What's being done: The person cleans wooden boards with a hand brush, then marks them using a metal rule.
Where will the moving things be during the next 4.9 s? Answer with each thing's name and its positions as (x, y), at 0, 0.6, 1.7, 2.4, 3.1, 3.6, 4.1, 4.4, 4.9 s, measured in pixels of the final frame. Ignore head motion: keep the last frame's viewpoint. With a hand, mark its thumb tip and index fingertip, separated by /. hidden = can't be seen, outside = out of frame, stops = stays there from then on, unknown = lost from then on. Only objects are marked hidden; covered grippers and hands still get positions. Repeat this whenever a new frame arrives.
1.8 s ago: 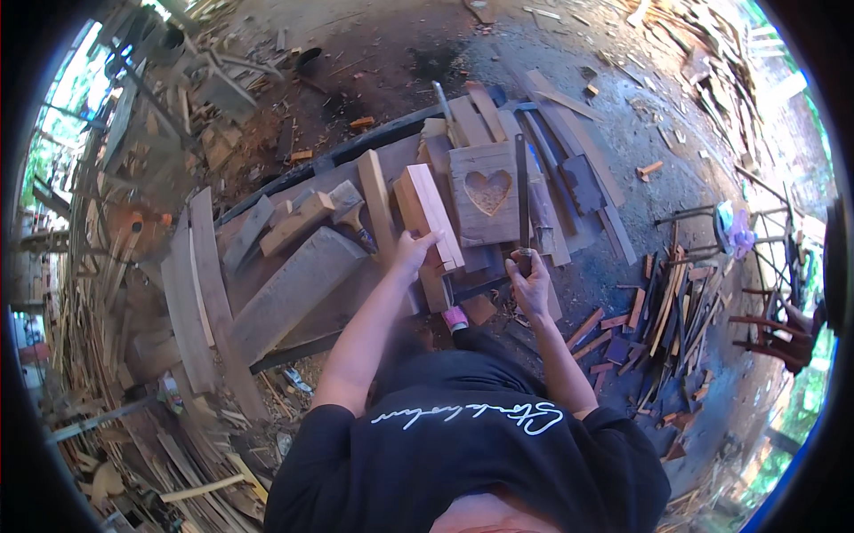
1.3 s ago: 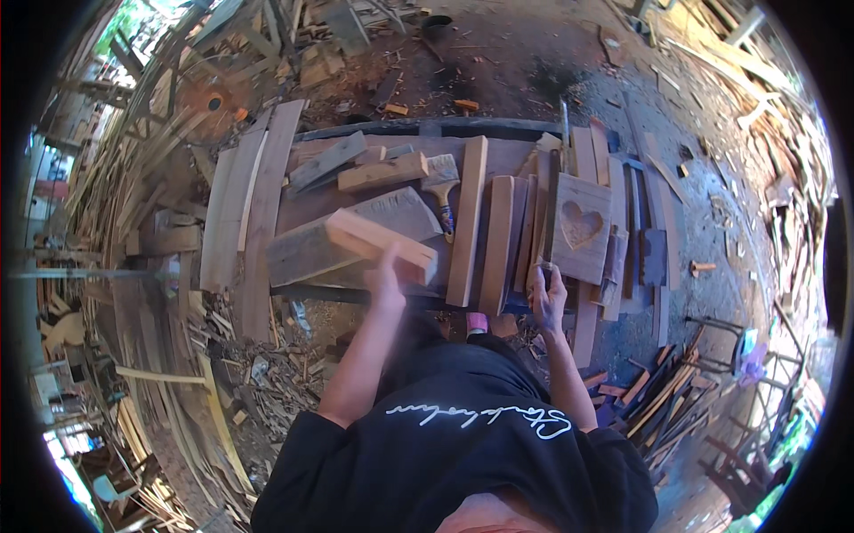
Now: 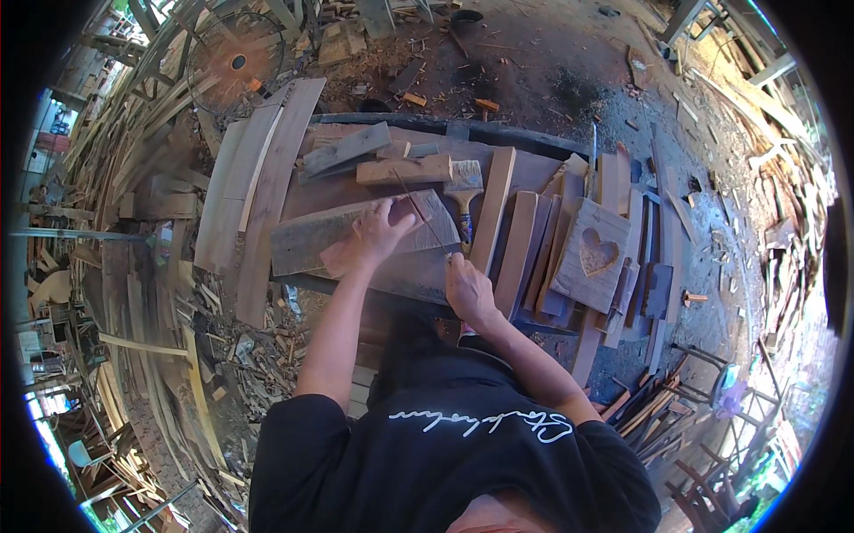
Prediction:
left hand: (415, 222)/(394, 197) (390, 190)/(388, 201) stops
right hand: (447, 267)/(456, 267) (444, 259)/(450, 260) (437, 244)/(443, 242) (441, 251)/(444, 248) (451, 269)/(455, 267) (440, 245)/(442, 241) (441, 253)/(443, 249) (438, 243)/(440, 240) (444, 261)/(446, 257)

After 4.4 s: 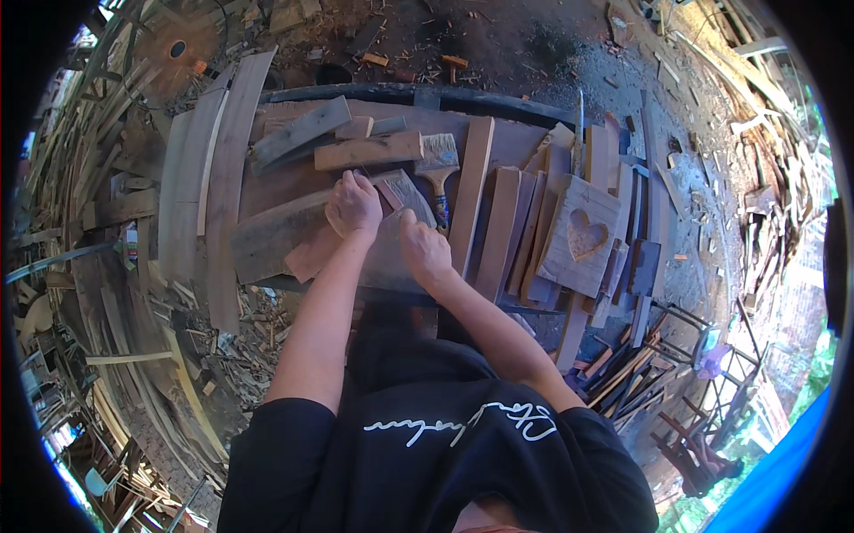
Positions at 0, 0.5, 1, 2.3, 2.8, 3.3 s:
thin-bladed hand saw: (379, 191) (388, 208) (394, 216) (376, 191) (385, 221) (381, 200)
right hand: (411, 230)/(412, 227) (418, 250)/(420, 246) (427, 257)/(429, 255) (409, 235)/(408, 227) (423, 263)/(424, 257) (412, 239)/(414, 234)

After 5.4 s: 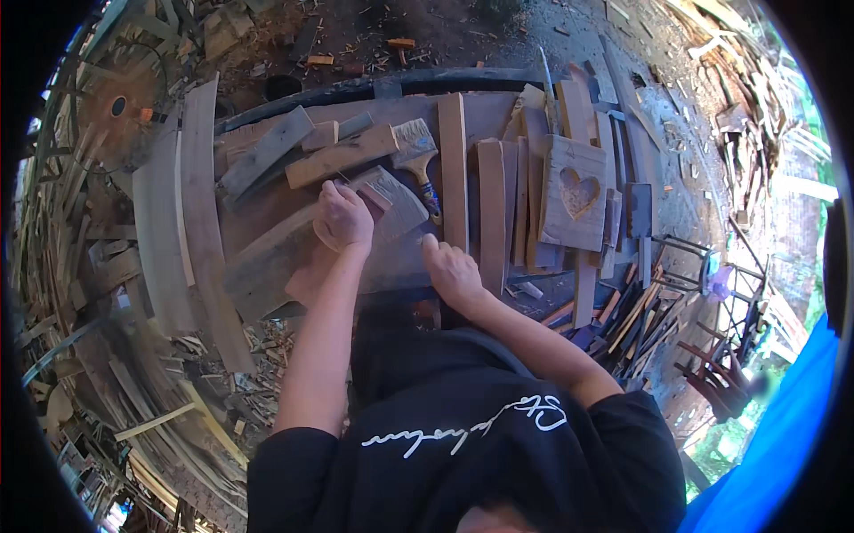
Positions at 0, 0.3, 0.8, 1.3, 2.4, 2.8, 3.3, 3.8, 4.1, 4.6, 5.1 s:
thin-bladed hand saw: (388, 215) (361, 190) (366, 186) (382, 193) (378, 185) (373, 184) (406, 209) (416, 231) (415, 228) (389, 198) (379, 182)
reddish wood block: (328, 251) (326, 250) (333, 249) (340, 257) (347, 251) (346, 252) (337, 244) stops
left hand: (339, 181)/(338, 189) (339, 178)/(339, 188) (338, 187)/(341, 199) (352, 188)/(351, 198) (352, 186)/(352, 197) (352, 187)/(353, 198) (362, 186)/(359, 195) (357, 179)/(354, 188) (348, 178)/(347, 187) (351, 175)/(348, 186) (355, 175)/(352, 184)
right hand: (419, 241)/(420, 236) (398, 218)/(400, 213) (404, 223)/(404, 214) (426, 235)/(431, 228) (422, 220)/(423, 215) (413, 217)/(418, 215) (433, 252)/(440, 251) (444, 272)/(454, 269) (445, 266)/(457, 263) (420, 237)/(430, 235) (403, 218)/(413, 215)

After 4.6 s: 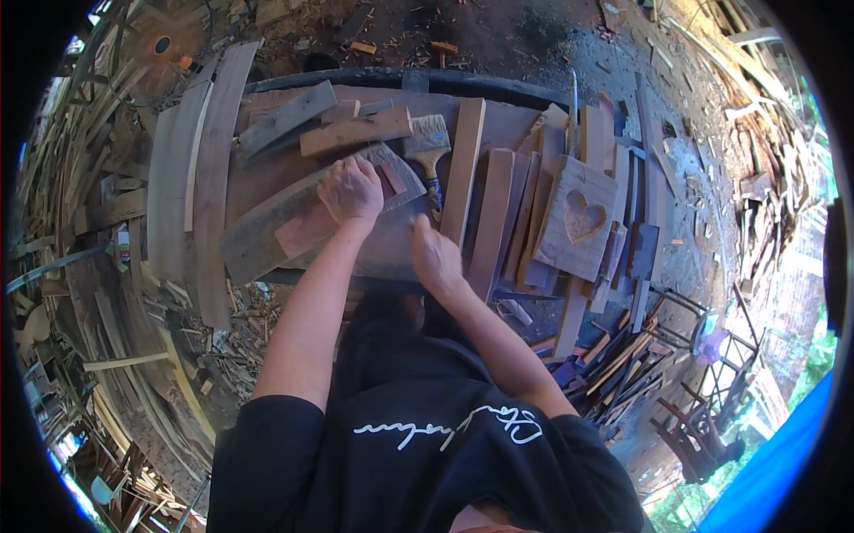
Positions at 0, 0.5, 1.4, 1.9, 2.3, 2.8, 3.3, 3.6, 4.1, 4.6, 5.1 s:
thin-bladed hand saw: (391, 189) (385, 172) (400, 161) (401, 159) (392, 150) (397, 143) (397, 139) (381, 139) (378, 138) (382, 150) (380, 138)
tan wood block with dark knot: (356, 131) (356, 131) (349, 134) (320, 176) (327, 187) (330, 188) (328, 183) (332, 187) (321, 194) (323, 203) (317, 201)
left hand: (359, 160)/(354, 170) (363, 160)/(359, 169) (357, 148)/(353, 118) (334, 191)/(325, 158) (352, 193)/(331, 166) (361, 188)/(337, 161) (358, 179)/(341, 150) (339, 171)/(336, 161) (359, 189)/(327, 166) (362, 194)/(329, 169) (385, 216)/(338, 164)
right hand: (412, 233)/(423, 234) (400, 212)/(410, 211) (406, 226)/(417, 222) (406, 219)/(414, 215) (412, 205)/(421, 198) (415, 199)/(423, 191) (422, 189)/(425, 176) (415, 186)/(419, 175) (411, 184)/(419, 179) (410, 196)/(422, 187) (412, 186)/(415, 159)

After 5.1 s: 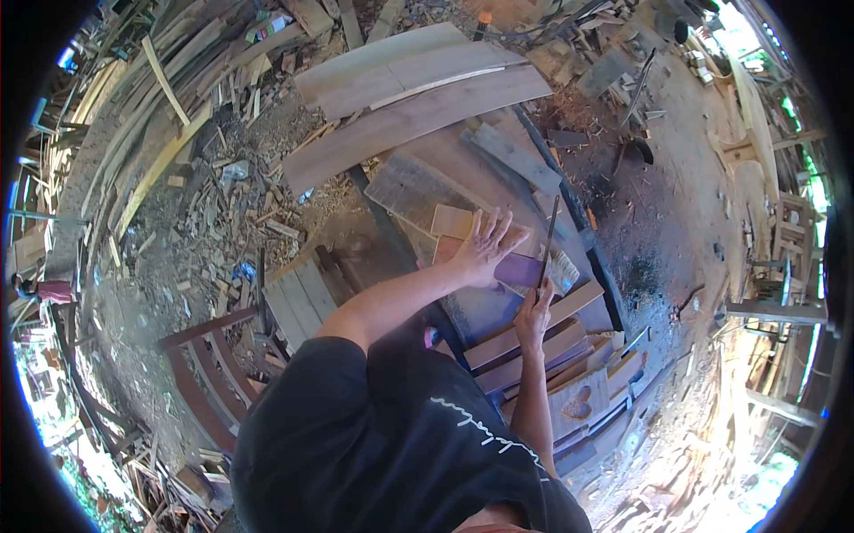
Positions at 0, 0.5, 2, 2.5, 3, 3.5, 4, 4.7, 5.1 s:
thin-bladed hand saw: (548, 247) (546, 248) (538, 243) (531, 245) (520, 264) (508, 285) (521, 262) stops
reddish wood block: (496, 265) (496, 265) (496, 265) (473, 251) stops
left hand: (501, 287)/(523, 232) (502, 291)/(524, 233) (513, 272)/(522, 218) (530, 229)/(519, 219) (527, 227)/(516, 220) (521, 224)/(509, 216) (525, 225)/(514, 218) stops
right hand: (530, 292)/(547, 280) (528, 290)/(545, 281) (518, 287)/(529, 284) (512, 288)/(517, 292) (506, 306)/(509, 311) (499, 322)/(502, 324) (506, 307)/(508, 311) stops

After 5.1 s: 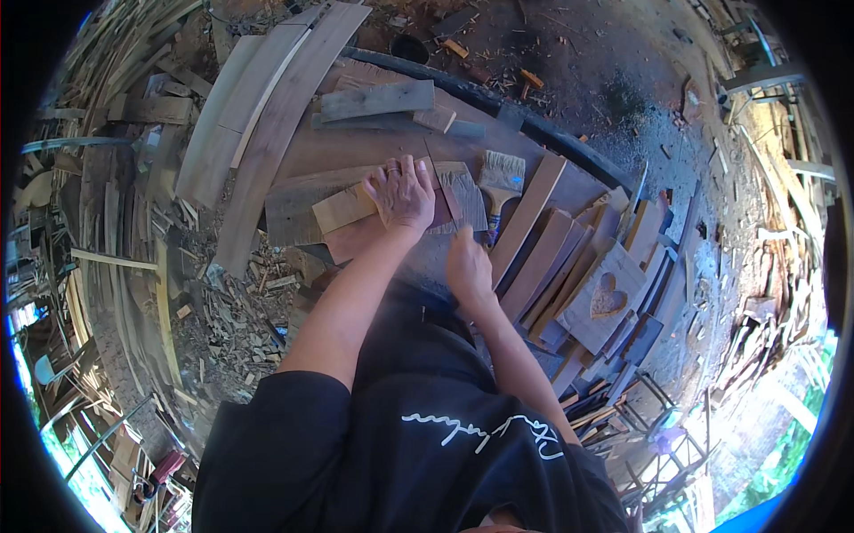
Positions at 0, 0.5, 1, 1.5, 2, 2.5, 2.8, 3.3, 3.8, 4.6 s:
thin-bladed hand saw: (442, 189) (442, 197) (455, 226) (444, 190) (446, 195) (450, 222) (448, 199) (454, 227) (432, 192) (427, 183)
right hand: (456, 249)/(464, 250) (456, 251)/(464, 252) (464, 271)/(471, 274) (459, 249)/(466, 252) (460, 249)/(466, 250) (458, 265)/(465, 265) (460, 253)/(470, 255) (462, 273)/(469, 273) (447, 251)/(453, 248) (445, 245)/(450, 241)

